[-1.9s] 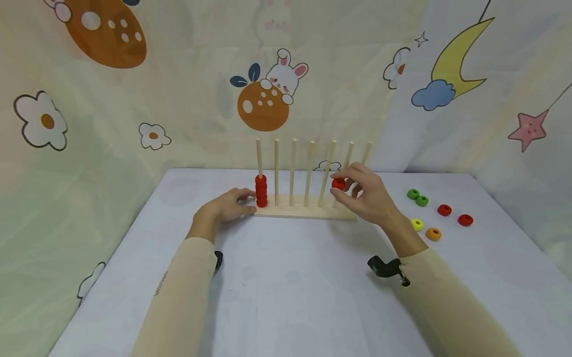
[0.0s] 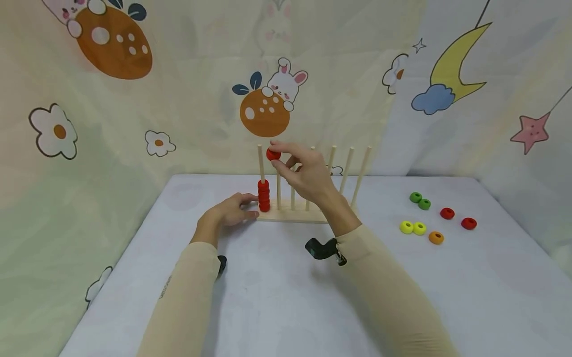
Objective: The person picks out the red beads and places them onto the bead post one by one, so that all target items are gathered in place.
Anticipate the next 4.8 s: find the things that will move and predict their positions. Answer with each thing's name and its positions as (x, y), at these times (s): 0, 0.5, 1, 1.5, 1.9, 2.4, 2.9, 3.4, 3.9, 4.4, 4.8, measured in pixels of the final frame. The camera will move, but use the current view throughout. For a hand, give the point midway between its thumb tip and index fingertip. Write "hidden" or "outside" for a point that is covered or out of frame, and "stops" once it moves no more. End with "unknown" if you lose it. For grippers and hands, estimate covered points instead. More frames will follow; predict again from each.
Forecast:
red bead: (273, 154) (265, 149) (262, 143) (262, 179) stops
right hand: (273, 156) (262, 151) (258, 145) (256, 150) (272, 169) (301, 189) (319, 194) (342, 196) (371, 198) (407, 193) (423, 193)

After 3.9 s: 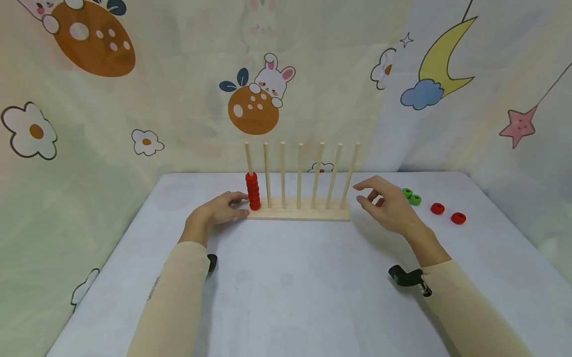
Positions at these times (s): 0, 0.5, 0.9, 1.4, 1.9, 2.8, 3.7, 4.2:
red bead: (437, 208) (437, 208) (437, 208) (437, 208) (437, 208) (432, 216) (432, 205) (426, 195)
right hand: (360, 195) (395, 189) (412, 190) (430, 195) (434, 204) (434, 219) (428, 206) (421, 193)

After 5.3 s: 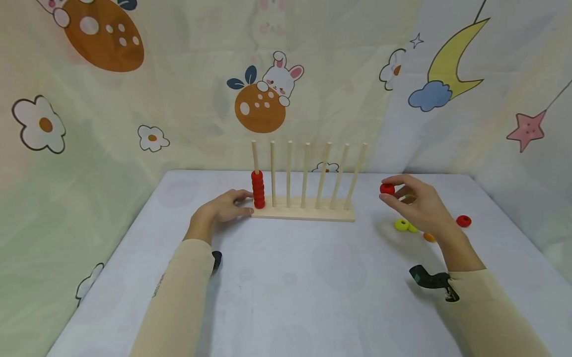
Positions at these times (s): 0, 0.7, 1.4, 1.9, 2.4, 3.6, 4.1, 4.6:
red bead: (387, 189) (365, 190) (348, 185) (335, 181) (316, 177) (280, 159) (262, 148) (257, 144)
right hand: (385, 192) (363, 193) (345, 188) (332, 185) (313, 180) (277, 162) (258, 150) (254, 144)

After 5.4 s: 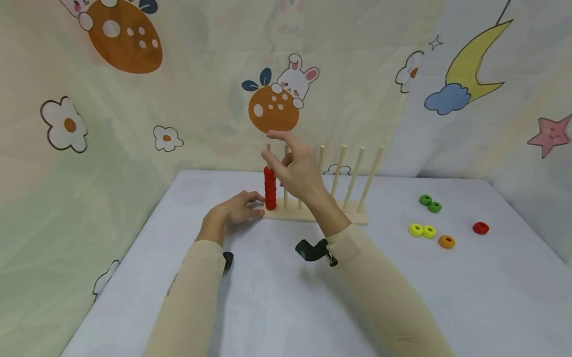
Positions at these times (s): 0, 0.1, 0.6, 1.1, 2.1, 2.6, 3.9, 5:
right hand: (265, 145) (271, 148) (287, 175) (313, 193) (364, 206) (390, 204) (460, 212) (484, 228)

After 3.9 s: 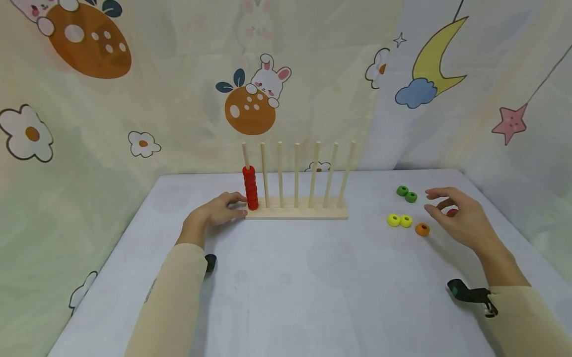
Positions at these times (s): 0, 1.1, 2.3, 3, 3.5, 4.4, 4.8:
red bead: (452, 212) (452, 212) (451, 216) (436, 200) (414, 187) (364, 179) (349, 177)
right hand: (431, 201) (455, 215) (453, 217) (435, 201) (414, 189) (362, 182) (348, 181)

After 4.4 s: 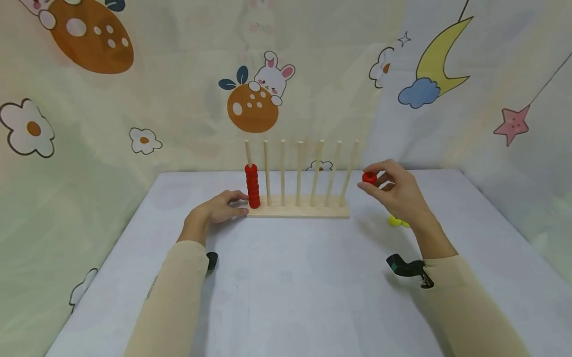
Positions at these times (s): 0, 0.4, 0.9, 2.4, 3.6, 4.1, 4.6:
red bead: (369, 178) (355, 176) (333, 176) (280, 157) (247, 140) (249, 153) (249, 160)
right hand: (365, 181) (351, 180) (329, 181) (279, 160) (245, 141) (244, 142) (256, 154)

